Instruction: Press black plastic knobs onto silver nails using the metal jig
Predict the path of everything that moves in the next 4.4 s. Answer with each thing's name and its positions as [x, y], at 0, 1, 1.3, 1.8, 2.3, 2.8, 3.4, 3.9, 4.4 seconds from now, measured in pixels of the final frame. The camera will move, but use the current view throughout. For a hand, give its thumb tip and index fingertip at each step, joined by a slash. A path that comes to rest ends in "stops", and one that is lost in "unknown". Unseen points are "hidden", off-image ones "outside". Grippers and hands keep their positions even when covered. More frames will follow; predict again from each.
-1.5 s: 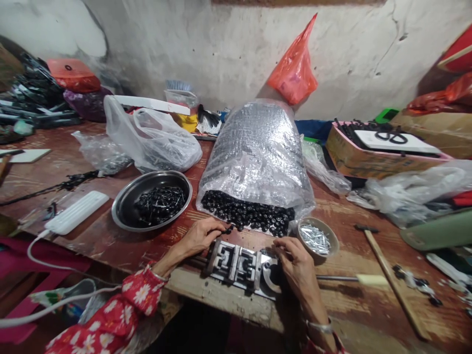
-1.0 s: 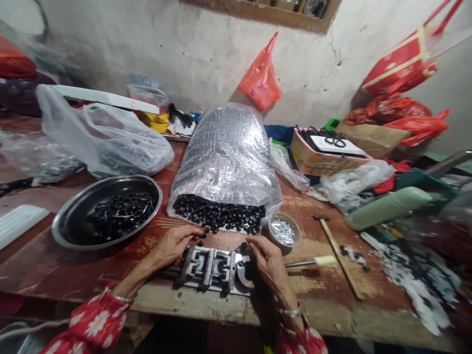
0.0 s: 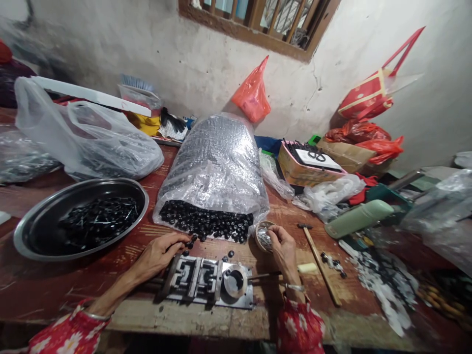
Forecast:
silver nails: [268, 233] [208, 263] [207, 266] [207, 264] [207, 264] [207, 264] hidden hidden hidden
left hand: [182, 243]/[190, 242] [201, 266]/[205, 270] [195, 265]/[199, 271] [192, 270]/[198, 271] [189, 280]/[197, 281] [182, 263]/[187, 267] [189, 243]/[191, 242] [186, 242]/[191, 238] [177, 275]/[189, 270]
right hand: [270, 230]/[268, 232] [219, 266]/[212, 272] [224, 265]/[217, 267] [227, 265]/[222, 266] [227, 265]/[222, 267] [234, 261]/[228, 260] [209, 237]/[207, 239] [208, 240]/[204, 241] [216, 272]/[213, 269]

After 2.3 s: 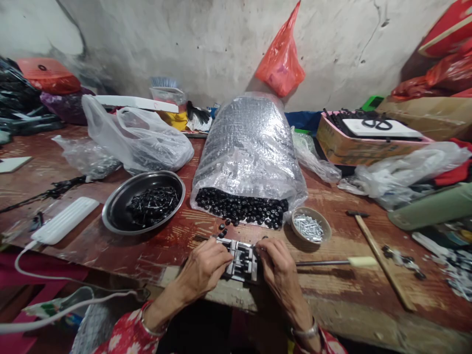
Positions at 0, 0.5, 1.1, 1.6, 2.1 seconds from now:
left hand: [226, 260]/[234, 262] [218, 245]/[223, 248] [224, 227]/[225, 227] [220, 226]/[224, 223] [215, 254]/[226, 251]
right hand: [262, 250]/[257, 251] [269, 247]/[263, 245] [241, 223]/[240, 224] [240, 225]/[237, 226] [251, 255]/[248, 252]

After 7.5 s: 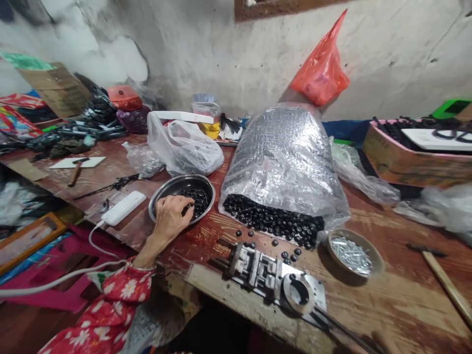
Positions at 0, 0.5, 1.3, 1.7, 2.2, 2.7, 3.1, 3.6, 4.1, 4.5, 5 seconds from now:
metal jig lever with cream handle: hidden [413, 346] [384, 304] stops
left hand: [193, 207]/[194, 204] [238, 238]/[243, 242] [240, 229]/[245, 226] [240, 229]/[246, 224] [241, 263]/[252, 259] [241, 270]/[249, 269] [241, 268]/[246, 265] [240, 269]/[247, 265] [242, 272]/[250, 272] [242, 268]/[246, 268] [242, 270]/[242, 271]

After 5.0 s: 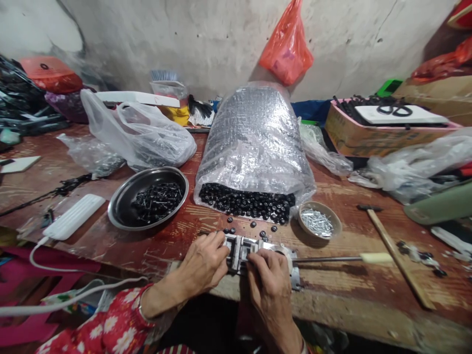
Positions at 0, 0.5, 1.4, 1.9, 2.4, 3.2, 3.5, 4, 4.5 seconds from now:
black plastic knob: hidden hidden [225, 218] [217, 233] [219, 244] [217, 241] [216, 240] [219, 242] [221, 243]
left hand: [223, 257]/[223, 258] [221, 257]/[230, 255] [230, 221]/[233, 218] [223, 231]/[231, 228] [222, 243]/[232, 240] [223, 242]/[231, 238] [223, 242]/[231, 238] [225, 243]/[230, 243] [225, 242]/[228, 244]
right hand: [253, 265]/[249, 257] [252, 262]/[248, 258] [261, 229]/[260, 232] [265, 236]/[262, 236] [258, 251]/[253, 248] [256, 252]/[252, 247] [256, 251]/[252, 247] [249, 246]/[246, 245] [249, 245]/[249, 249]

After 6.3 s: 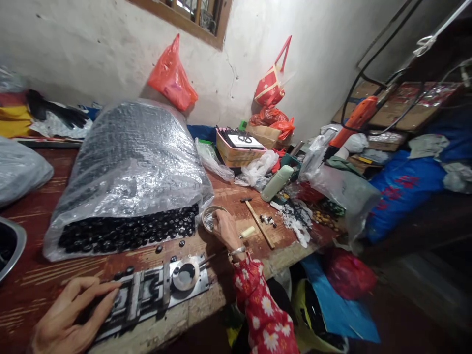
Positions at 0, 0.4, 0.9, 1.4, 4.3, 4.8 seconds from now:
silver nails: [212, 223] [197, 233] [126, 280] [140, 277] hidden hidden
right hand: [210, 219]/[213, 219] [201, 234]/[196, 239] [145, 275]/[135, 280] [148, 283]/[138, 287] unknown

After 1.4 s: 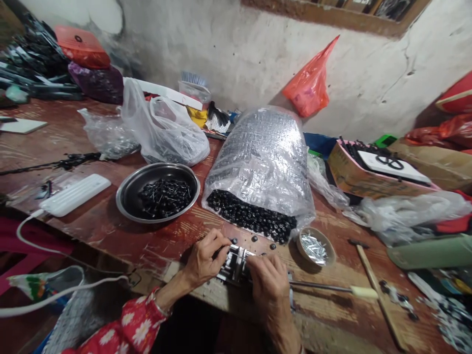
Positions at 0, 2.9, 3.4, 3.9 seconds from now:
metal jig lever with cream handle: [333, 288] hidden hidden [330, 331]
left hand: [226, 247]/[232, 246] [232, 281]/[234, 243] [223, 265]/[234, 250] [229, 265]/[234, 264]

